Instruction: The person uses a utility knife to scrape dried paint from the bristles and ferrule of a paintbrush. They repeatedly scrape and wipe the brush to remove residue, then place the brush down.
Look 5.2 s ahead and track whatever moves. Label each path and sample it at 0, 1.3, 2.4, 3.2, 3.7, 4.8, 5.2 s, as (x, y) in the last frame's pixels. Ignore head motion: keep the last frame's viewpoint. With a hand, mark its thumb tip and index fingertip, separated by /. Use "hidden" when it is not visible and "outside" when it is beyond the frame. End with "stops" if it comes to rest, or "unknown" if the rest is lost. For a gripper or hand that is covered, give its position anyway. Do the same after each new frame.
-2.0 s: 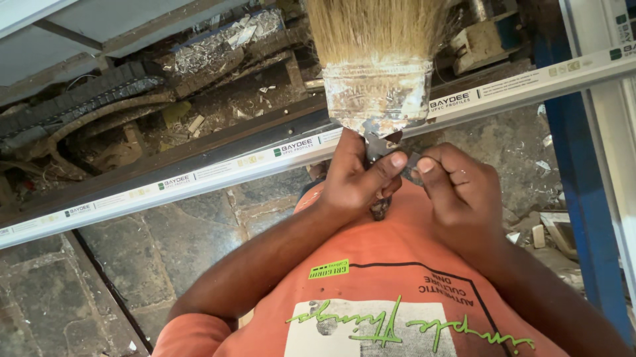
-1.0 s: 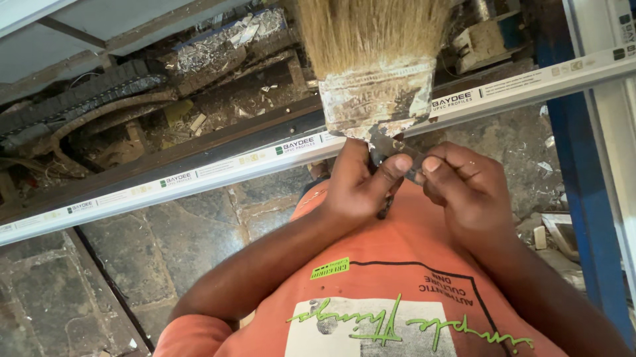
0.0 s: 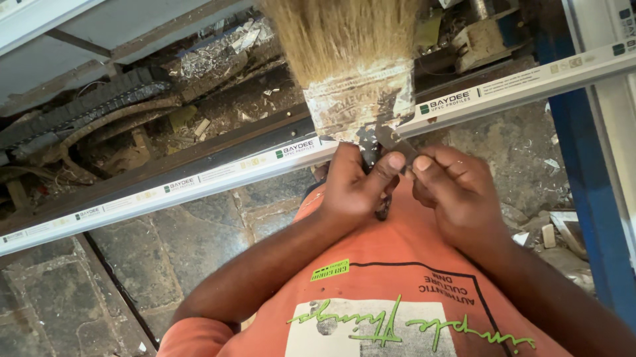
wide paint-crusted paintbrush: (362, 101) (361, 96) (369, 83) (404, 81) (415, 90) (416, 100) (411, 99)
small utility knife: (409, 154) (397, 152) (484, 135) (446, 126) (423, 147) (424, 150) (418, 145)
left hand: (400, 157)/(399, 169) (390, 148)/(392, 165) (402, 141)/(385, 113) (413, 151)/(408, 132) (419, 162)/(413, 133) (410, 162)/(415, 138) (406, 149)/(409, 141)
right hand: (423, 160)/(410, 178) (403, 163)/(406, 189) (495, 143)/(472, 158) (466, 141)/(454, 131) (439, 146)/(437, 150) (443, 148)/(436, 156) (435, 142)/(430, 158)

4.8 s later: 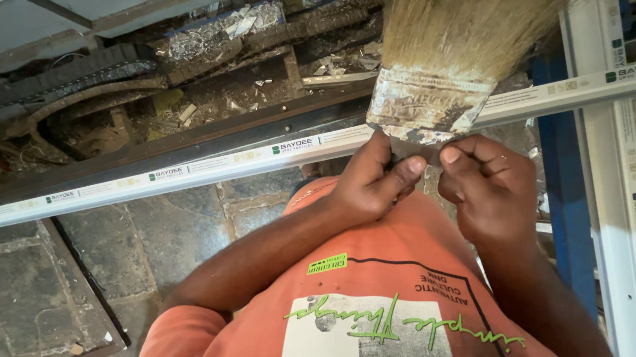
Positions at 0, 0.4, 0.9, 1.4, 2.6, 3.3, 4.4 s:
wide paint-crusted paintbrush: (429, 103) (424, 101) (404, 63) (405, 56) (392, 79) (335, 78) (315, 72)
small utility knife: (431, 153) (427, 147) (464, 146) (489, 136) (417, 107) (467, 33) (400, 86)
left hand: (418, 163)/(423, 140) (416, 150)/(417, 143) (401, 136)/(380, 88) (399, 131)/(353, 57) (388, 131)/(383, 99) (346, 140)/(332, 96) (312, 132)/(319, 97)
right hand: (451, 152)/(442, 160) (444, 146)/(438, 161) (487, 150)/(479, 152) (507, 149)/(500, 149) (434, 111)/(437, 113) (477, 49)/(473, 45) (413, 96)/(408, 84)

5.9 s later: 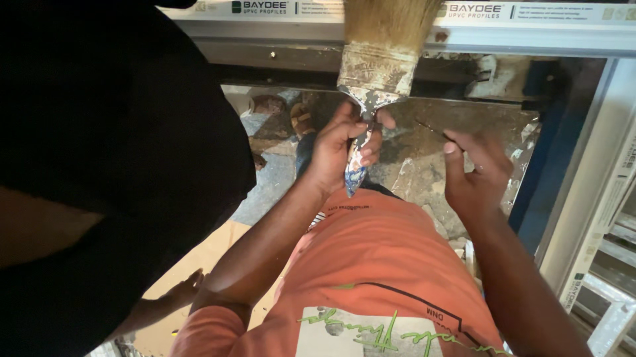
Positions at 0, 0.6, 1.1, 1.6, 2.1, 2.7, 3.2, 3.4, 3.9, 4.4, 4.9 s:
wide paint-crusted paintbrush: (378, 69) (375, 70) (374, 70) (374, 71) (375, 71) (376, 72) (374, 73) (375, 76) (379, 73) (367, 48) (379, 64)
small utility knife: (439, 134) (425, 136) (423, 139) (421, 138) (419, 138) (419, 138) (425, 140) (429, 142) (474, 137) (494, 155) (504, 185)
right hand: (449, 141)/(449, 131) (435, 144)/(435, 135) (431, 145)/(433, 135) (431, 146)/(430, 137) (427, 147)/(429, 137) (428, 148)/(429, 138) (432, 149)/(433, 136) (437, 147)/(438, 136) (478, 149)/(488, 133) (507, 171)/(493, 154) (517, 201)/(501, 177)

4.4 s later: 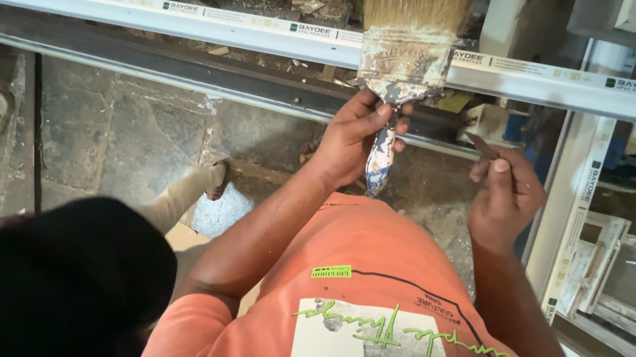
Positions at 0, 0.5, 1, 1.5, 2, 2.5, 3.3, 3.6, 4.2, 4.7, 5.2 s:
wide paint-crusted paintbrush: (405, 58) (414, 65) (412, 48) outside outside outside outside outside outside (410, 22) outside
small utility knife: (487, 151) (495, 166) (464, 163) (409, 132) (385, 124) (383, 120) (410, 102) (404, 115) (408, 118) (433, 117) (457, 116)
left hand: (386, 108)/(397, 94) (392, 112)/(407, 100) (386, 84)/(409, 70) (377, 24)/(384, 37) (398, 6)/(385, 30) outside/(384, 32) outside/(381, 39) outside/(384, 35) outside/(394, 35) (419, 46)/(431, 47) (429, 39)/(435, 51)
right hand: (497, 161)/(486, 152) (504, 176)/(492, 162) (477, 170)/(479, 165) (420, 139)/(421, 123) (396, 122)/(395, 124) (398, 117)/(395, 120) (426, 107)/(421, 109) (426, 116)/(421, 118) (432, 119)/(426, 120) (429, 119)/(421, 113) (461, 126)/(458, 120)

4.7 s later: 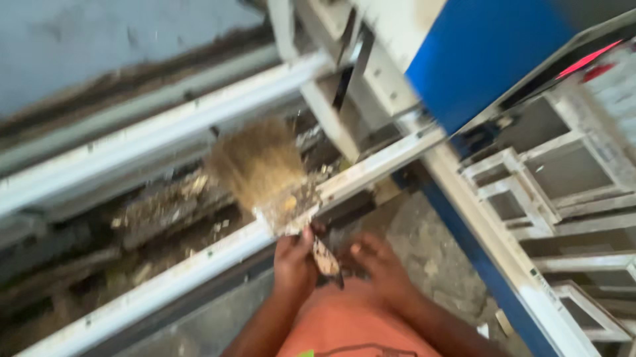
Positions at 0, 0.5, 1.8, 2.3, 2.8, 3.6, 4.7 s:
wide paint-crusted paintbrush: (288, 206) (289, 188) (114, 309) (119, 269) (116, 261) (169, 219) (203, 209)
small utility knife: (351, 234) (363, 219) hidden hidden hidden (294, 258) hidden
left hand: (306, 216)/(313, 207) (309, 210)/(318, 209) (145, 314)/(137, 306) (146, 277)/(154, 270) (150, 273)/(152, 260) (202, 241)/(198, 234) (226, 238)/(218, 224)
right hand: (350, 242)/(341, 239) (371, 225)/(366, 220) unknown

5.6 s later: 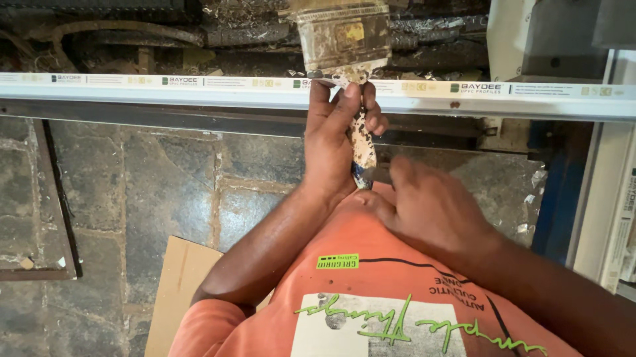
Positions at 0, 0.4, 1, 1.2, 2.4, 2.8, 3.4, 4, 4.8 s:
wide paint-crusted paintbrush: (345, 40) (338, 48) (358, 13) (377, 6) (399, 3) outside (350, 23) (357, 35) (380, 0)
small utility knife: (383, 175) (380, 180) (391, 177) (393, 174) (426, 137) (415, 168) (444, 152) (450, 165) (501, 149)
left hand: (352, 88)/(349, 69) (347, 96)/(344, 77) (354, 82)/(356, 59) (365, 81)/(370, 61) (393, 74)/(401, 65) (379, 59)/(386, 52) (428, 136)/(398, 64) (434, 171)/(415, 92) (400, 101)/(404, 56)
right hand: (364, 199)/(399, 173) (363, 205)/(399, 182) (403, 182)/(396, 179) (410, 175)/(401, 182) (445, 147)/(434, 153) (440, 169)/(431, 178) (467, 155)/(453, 162) (474, 163)/(463, 173) (519, 157)/(506, 158)

